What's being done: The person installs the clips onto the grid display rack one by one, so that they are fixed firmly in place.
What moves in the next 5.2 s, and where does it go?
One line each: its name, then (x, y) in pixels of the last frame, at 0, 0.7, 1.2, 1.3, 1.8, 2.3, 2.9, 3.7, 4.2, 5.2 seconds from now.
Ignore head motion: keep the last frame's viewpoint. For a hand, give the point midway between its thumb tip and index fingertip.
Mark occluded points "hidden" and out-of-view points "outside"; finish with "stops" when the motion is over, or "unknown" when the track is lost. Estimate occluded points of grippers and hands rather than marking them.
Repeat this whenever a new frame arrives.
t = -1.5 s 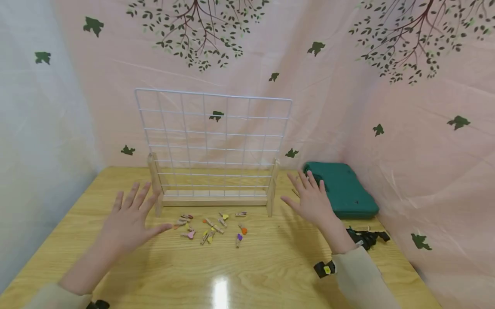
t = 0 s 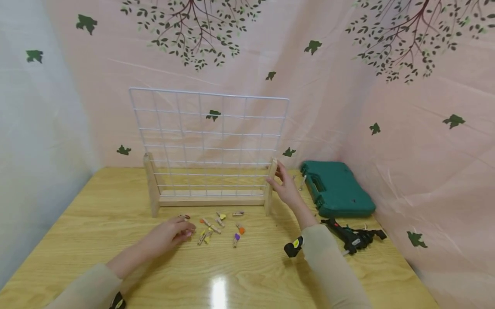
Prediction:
light pink heart clip: (172, 214) (158, 193) (130, 153) (131, 153) (139, 150) stops
yellow heart clip: (189, 229) (189, 229) (189, 229) (189, 229) (189, 229) (189, 229) (189, 229) (191, 229) (188, 217) (134, 147)
left hand: (193, 233) (162, 193) (125, 149) (126, 149) (135, 147) (137, 147) (149, 170) (187, 227) (188, 217) (128, 145)

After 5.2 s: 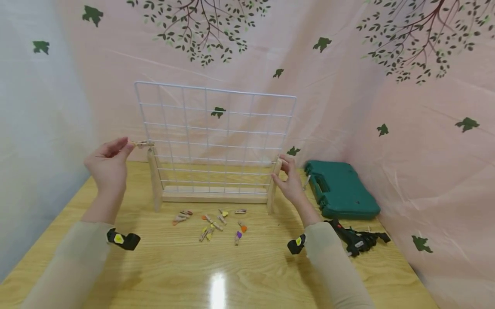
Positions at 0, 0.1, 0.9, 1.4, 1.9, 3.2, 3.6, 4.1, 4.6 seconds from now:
yellow heart clip: (139, 143) (136, 140) (144, 133) stops
orange heart clip: (179, 221) (179, 221) (179, 221) (179, 221) (179, 221) (173, 209) (170, 185) (139, 141) (132, 116)
left hand: (133, 141) (129, 136) (137, 129) (157, 158) (178, 208) (177, 209) (169, 186) (134, 139) (125, 112)

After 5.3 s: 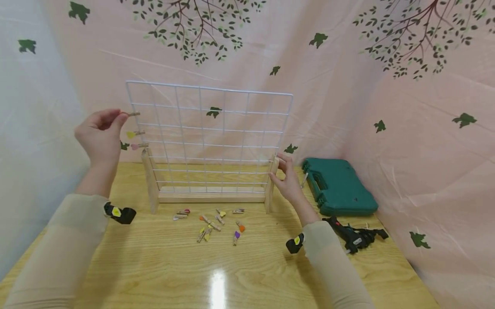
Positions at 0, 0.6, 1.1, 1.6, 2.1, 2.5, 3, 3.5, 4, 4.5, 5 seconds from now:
pale blue heart clip: (180, 217) (180, 217) (180, 217) (179, 218) (180, 213) (170, 184) (135, 129) (118, 94) (129, 92) stops
left hand: (123, 112) (163, 168) (181, 215) (182, 224) (181, 214) (168, 185) (130, 127) (108, 91) (120, 87) (124, 96) (182, 182)

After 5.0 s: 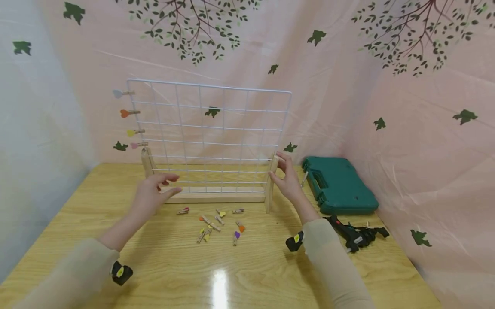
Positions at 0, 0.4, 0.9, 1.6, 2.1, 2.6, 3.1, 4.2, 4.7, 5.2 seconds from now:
magenta heart clip: (183, 210) (185, 209) (186, 212) (185, 186) (141, 99) (137, 73) (141, 77) stops
yellow heart clip: (201, 236) (201, 236) (201, 236) (201, 236) (201, 236) (201, 236) (201, 236) (201, 236) (201, 238) (191, 204)
left hand: (181, 183) (189, 209) (189, 213) (188, 188) (142, 93) (136, 61) (143, 65) (204, 224) (205, 232) (196, 202)

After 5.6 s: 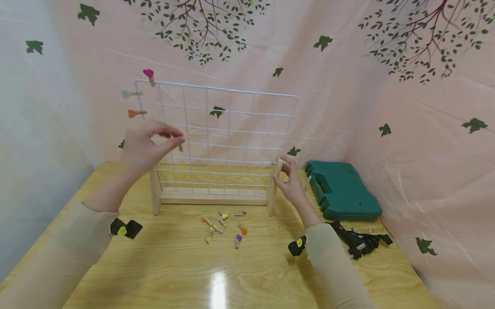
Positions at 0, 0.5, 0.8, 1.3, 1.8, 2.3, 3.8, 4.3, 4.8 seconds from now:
yellow heart clip: (179, 143) (170, 82) stops
yellow heart clip: (210, 237) (210, 237) (210, 237) (210, 237) (210, 237) (210, 237) (204, 171) (197, 102) (189, 74)
left hand: (183, 138) (172, 68) (172, 63) (172, 68) (171, 129) (209, 225) (198, 172) (192, 99) (190, 60)

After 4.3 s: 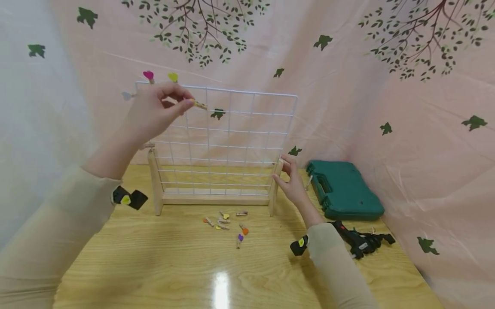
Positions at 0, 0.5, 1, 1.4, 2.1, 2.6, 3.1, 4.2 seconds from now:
yellow heart clip: (199, 105) (190, 76) (194, 83) stops
left hand: (194, 102) (192, 63) (197, 72) (180, 60) (139, 143) (156, 157) (155, 162) (154, 161)
right hand: (278, 165) (277, 166) (278, 166) (277, 166) (278, 166) (277, 166) (276, 166) (239, 235)

